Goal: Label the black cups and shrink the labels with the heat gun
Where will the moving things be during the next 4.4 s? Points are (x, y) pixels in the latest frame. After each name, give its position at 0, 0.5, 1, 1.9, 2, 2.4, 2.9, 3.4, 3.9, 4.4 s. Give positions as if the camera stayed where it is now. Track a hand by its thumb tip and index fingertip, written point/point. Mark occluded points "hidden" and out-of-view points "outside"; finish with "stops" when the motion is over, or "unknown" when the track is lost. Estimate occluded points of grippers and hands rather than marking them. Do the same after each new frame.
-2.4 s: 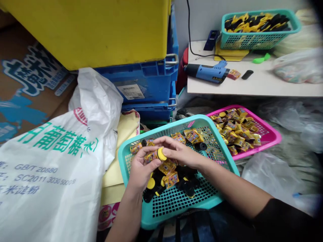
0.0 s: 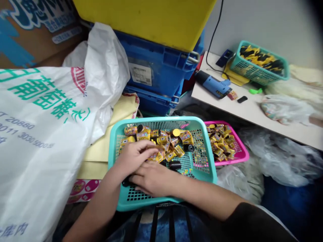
black cup with yellow lid: hidden hidden (172, 133) (159, 138) (158, 138) (148, 142) (147, 144) (148, 146) (153, 149) (151, 149)
yellow printed label sleeve: (150, 145) (148, 145) (151, 141) (146, 138) (147, 139) (144, 142) (143, 145) (144, 147) (149, 149) (149, 149)
left hand: (156, 149)/(155, 148) (145, 137)/(145, 134) (149, 140)/(147, 135) (143, 136)/(148, 132) (144, 136)/(149, 132) (155, 148)/(150, 136) (155, 150)/(150, 139) (156, 151)/(151, 140) (157, 154)/(153, 142) (159, 155)/(157, 143)
right hand: (134, 187)/(133, 181) (135, 181)/(131, 177) (176, 139)/(173, 129) (161, 137)/(162, 134) (161, 136)/(162, 135) (158, 140)/(154, 136) (155, 140)/(147, 138) (156, 144)/(147, 139) (163, 145)/(148, 138) (157, 148)/(148, 138)

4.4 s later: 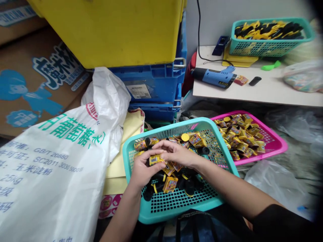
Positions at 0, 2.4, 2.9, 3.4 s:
teal plastic basket of cups and labels: (179, 171) (87, 104) (85, 88) (85, 88)
pink plastic basket of labeled cups: (246, 137) (240, 138) (245, 139) (230, 126)
left hand: (165, 164)/(162, 153) (110, 151)/(108, 147) (223, 131)/(220, 132) (172, 124)/(170, 123)
right hand: (160, 158)/(153, 150) (280, 134)/(278, 138) (281, 135)/(282, 140) (290, 123)/(277, 123)

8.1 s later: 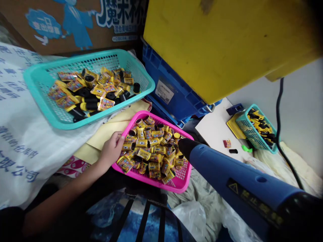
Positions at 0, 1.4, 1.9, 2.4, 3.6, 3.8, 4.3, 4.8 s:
pink plastic basket of labeled cups: (154, 152) (157, 160) stops
blue heat gun: hidden hidden (236, 156) (215, 150) (250, 146) (245, 143) (243, 144) (231, 145)

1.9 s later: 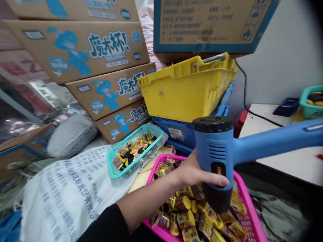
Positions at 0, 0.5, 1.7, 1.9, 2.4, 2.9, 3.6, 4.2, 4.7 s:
blue heat gun: (216, 151) (202, 155) (247, 139) (245, 139) (243, 141) (230, 147) (246, 173) (244, 187) (241, 184)
left hand: (238, 190)/(227, 163) (213, 182)/(209, 164) (269, 163)/(253, 145) (266, 165)/(248, 144) (264, 161)/(246, 141) (246, 166)/(231, 143) (270, 205)/(245, 164) (265, 225)/(242, 176) (261, 222)/(236, 175)

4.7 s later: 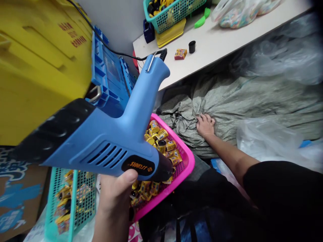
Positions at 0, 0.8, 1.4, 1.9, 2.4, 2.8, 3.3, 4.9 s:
blue heat gun: (111, 147) (97, 151) (92, 155) (87, 159) (88, 156) (97, 155) (83, 158) (77, 103)
left hand: (134, 164)/(116, 136) (122, 170)/(97, 137) unknown

